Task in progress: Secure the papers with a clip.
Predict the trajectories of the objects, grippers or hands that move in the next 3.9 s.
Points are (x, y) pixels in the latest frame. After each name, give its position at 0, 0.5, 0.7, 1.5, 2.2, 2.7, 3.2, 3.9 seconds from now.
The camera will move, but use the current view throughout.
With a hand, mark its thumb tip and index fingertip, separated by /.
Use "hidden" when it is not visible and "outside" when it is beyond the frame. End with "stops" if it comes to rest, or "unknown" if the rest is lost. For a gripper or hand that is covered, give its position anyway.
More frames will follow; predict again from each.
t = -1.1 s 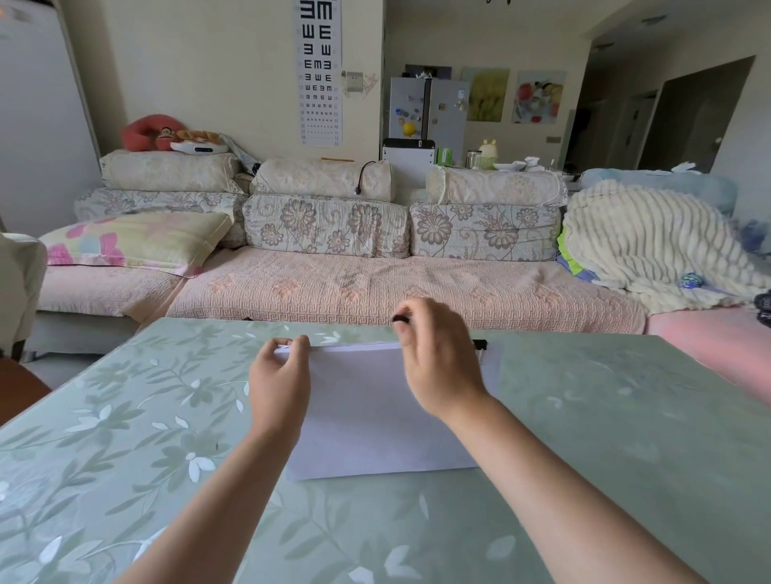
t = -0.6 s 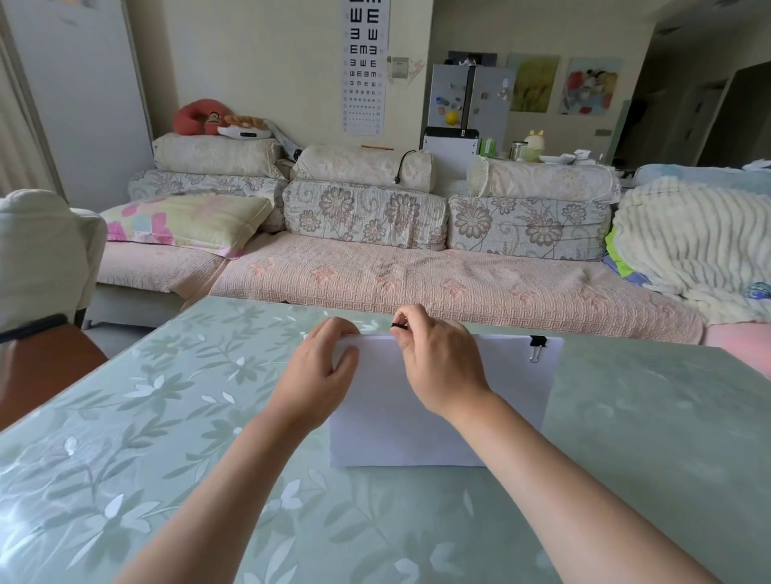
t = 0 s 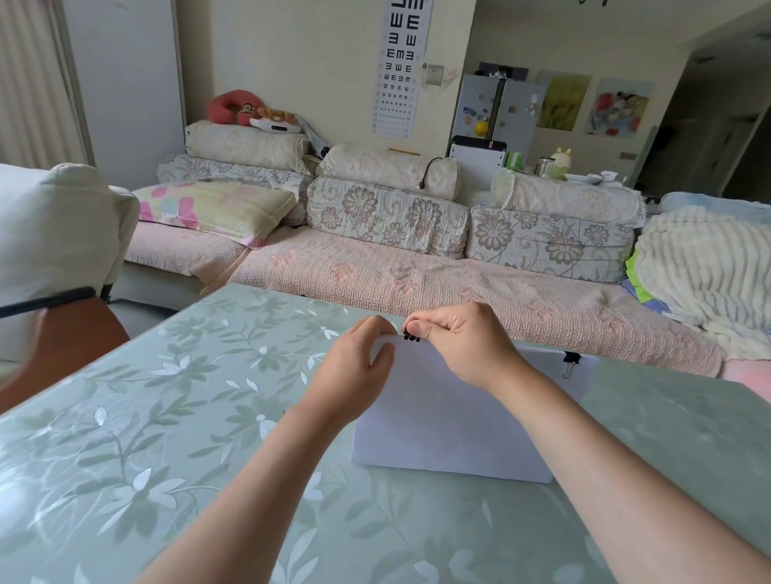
stack of white paper: (464, 412) (462, 414) (463, 414) (460, 411) (474, 410) (481, 396) (514, 396) (503, 491)
black binder clip: (411, 335) (406, 340) (406, 340) (410, 344) (401, 350) (395, 354) (425, 442) (424, 521)
black binder clip: (571, 359) (569, 358) (569, 359) (566, 355) (580, 365) (571, 335) (467, 282) (452, 404)
left hand: (387, 343)/(392, 339) (388, 341)/(390, 336) (388, 340)/(391, 335) (389, 346)/(394, 343) (470, 361)/(463, 337) (490, 342)/(495, 326) (475, 362)/(466, 357) (448, 451)/(441, 455)
right hand: (411, 320)/(404, 327) (404, 328)/(398, 339) (401, 324)/(397, 333) (392, 363)/(400, 356) (458, 361)/(465, 347) (564, 382)/(615, 324) (565, 390)/(557, 378) (555, 485)/(559, 482)

